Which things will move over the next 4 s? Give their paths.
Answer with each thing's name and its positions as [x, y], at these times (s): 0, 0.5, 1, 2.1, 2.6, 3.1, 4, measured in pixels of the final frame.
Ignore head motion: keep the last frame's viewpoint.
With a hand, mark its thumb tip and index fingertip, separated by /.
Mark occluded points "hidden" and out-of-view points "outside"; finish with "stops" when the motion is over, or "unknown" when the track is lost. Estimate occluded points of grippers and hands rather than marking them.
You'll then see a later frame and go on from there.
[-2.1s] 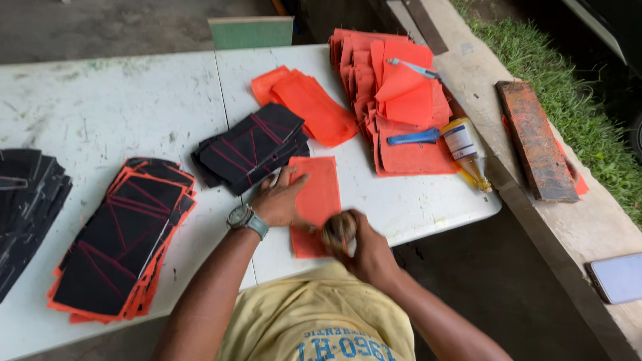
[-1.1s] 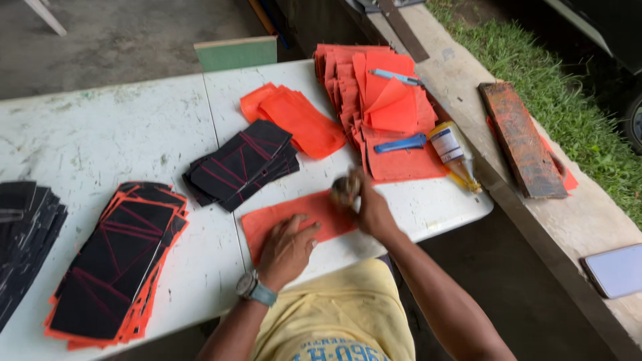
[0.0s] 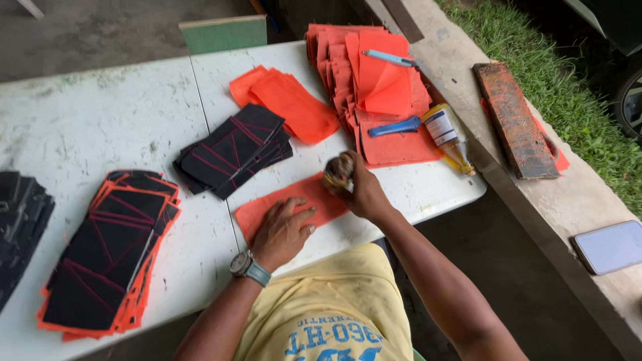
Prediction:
small glue-crusted jar: [339, 171] [358, 185] [252, 196] [389, 178] stops
black stitched panel with orange backing: [293, 208] [296, 217] [305, 210] [85, 197] [115, 249] stops
black panel with pink stitching: [232, 144] [232, 144] [232, 144] [232, 144] [236, 149] [241, 148] [304, 194]
left hand: [313, 231]/[312, 213] [314, 235]/[317, 218] [328, 244]/[320, 226] [77, 261]/[81, 257] [238, 182]/[229, 165] [246, 170]/[232, 150] [269, 223]/[249, 193]
right hand: [332, 193]/[344, 158] [346, 200]/[361, 166] [254, 213]/[255, 176] [376, 192]/[402, 161] [385, 200]/[417, 165] [267, 214]/[275, 166] [307, 207]/[302, 188]

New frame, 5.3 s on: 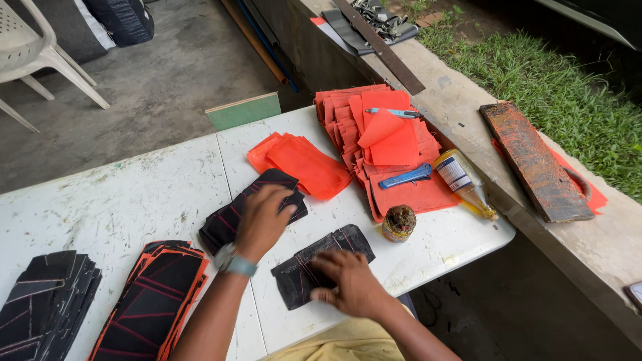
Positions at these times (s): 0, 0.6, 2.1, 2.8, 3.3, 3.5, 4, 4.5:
thin orange fabric sheet: [307, 165] [307, 165] [309, 157] [306, 159] [232, 143] [229, 137] [263, 160] [273, 227]
left hand: [292, 207]/[287, 194] [345, 178]/[334, 172] [327, 189]/[326, 188] [306, 175]/[305, 177] [197, 139]/[203, 130] [195, 131]/[203, 124] [221, 155]/[233, 146] [204, 228]/[223, 216]
right hand: [315, 294]/[314, 255] [319, 223]/[330, 196] [320, 219]/[337, 180] [325, 215]/[341, 183] [326, 216]/[341, 190] [326, 217]/[342, 184] [323, 212]/[339, 180] [322, 212]/[317, 202]

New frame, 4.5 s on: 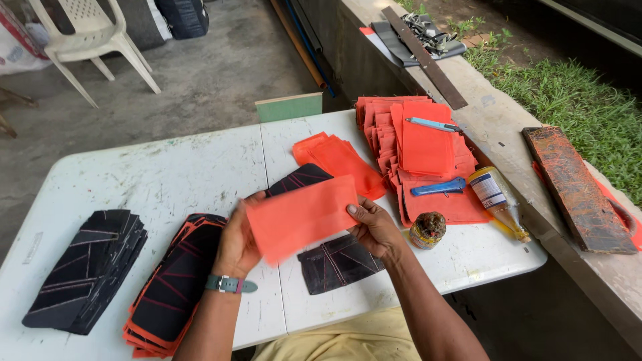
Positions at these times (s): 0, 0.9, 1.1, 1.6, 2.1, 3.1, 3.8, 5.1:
thin orange fabric sheet: [303, 217] [321, 249] [320, 240] [320, 244] [309, 240] [339, 224] [379, 234] [331, 256]
left hand: [245, 206]/[262, 198] [284, 281]/[276, 257] [283, 284]/[278, 263] [281, 279]/[275, 262] [267, 281]/[256, 252] [300, 304]/[321, 284] [214, 254]/[256, 227] [294, 280]/[283, 268]
right hand: [351, 209]/[347, 200] [363, 234]/[360, 233] [366, 233]/[364, 232] [363, 240]/[361, 236] [363, 236]/[359, 229] [381, 215]/[372, 200] [425, 198]/[417, 184] [379, 250]/[383, 233]

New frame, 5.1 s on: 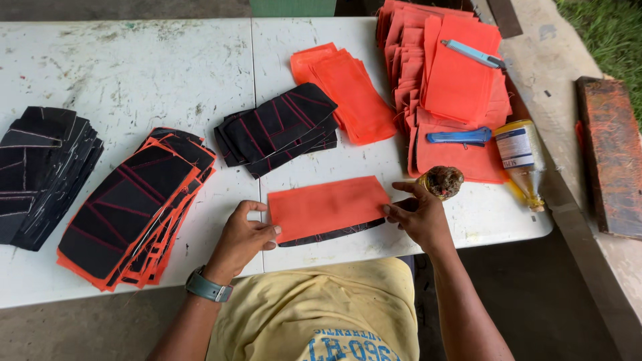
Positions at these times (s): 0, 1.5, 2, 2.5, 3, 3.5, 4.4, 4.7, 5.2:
thin orange fabric sheet: [328, 208] [316, 201] [308, 231] [323, 199] [324, 205] stops
left hand: [280, 229]/[269, 211] [274, 225]/[264, 189] [266, 266]/[256, 217] [264, 229]/[256, 186] [277, 227]/[265, 187] [277, 229]/[267, 187] [278, 230]/[262, 185] [283, 236]/[280, 206] [296, 252]/[322, 220]
right hand: [385, 208]/[393, 188] [373, 232]/[380, 209] [344, 224]/[333, 226] [381, 211]/[384, 204] [377, 220]/[392, 206] [378, 222]/[391, 205] [376, 226]/[401, 200] [381, 230]/[386, 218] [367, 255]/[335, 222]

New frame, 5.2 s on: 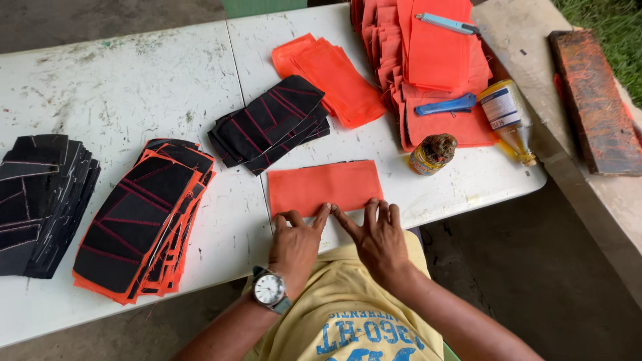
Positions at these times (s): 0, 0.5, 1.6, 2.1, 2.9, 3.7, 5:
thin orange fabric sheet: [325, 189] [326, 193] [333, 220] [326, 209] stops
left hand: [302, 235]/[323, 201] [275, 239]/[288, 208] [320, 193]/[310, 182] [324, 202]/[321, 180] [303, 191]/[297, 189] [303, 187]/[291, 190] [269, 194]/[259, 182]
right hand: [371, 228]/[336, 201] [393, 232]/[368, 200] [338, 224]/[323, 176] [336, 204]/[326, 177] [338, 187]/[340, 176] [339, 184]/[342, 172] [305, 225]/[289, 197]

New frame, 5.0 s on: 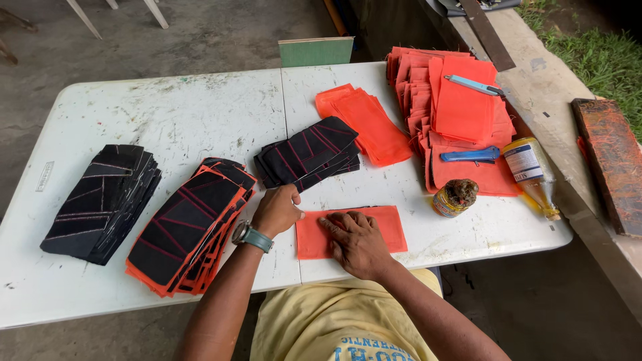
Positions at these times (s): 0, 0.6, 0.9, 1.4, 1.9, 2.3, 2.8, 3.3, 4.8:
small glue-crusted jar: [454, 198] [454, 198] [454, 198] [454, 198] [454, 198] [454, 198] [454, 198] [454, 198] [444, 190]
thin orange fabric sheet: [351, 232] [351, 232] [350, 232] [343, 222] [341, 229] [343, 233] [343, 230] [339, 230] [358, 220]
left hand: [302, 215]/[295, 204] [301, 218]/[283, 215] [299, 217]/[281, 216] [360, 225]/[358, 213] [360, 237]/[372, 228] [383, 245]/[386, 230] [370, 235]/[372, 222] [339, 248]/[321, 205] [350, 233]/[355, 213]
right hand: [333, 245]/[322, 218] [310, 265]/[298, 242] [311, 243]/[309, 219] [388, 199]/[397, 202] [385, 204]/[396, 198] [387, 204]/[393, 193] [391, 196]/[386, 190] [350, 228]/[355, 196] [426, 205]/[454, 170]

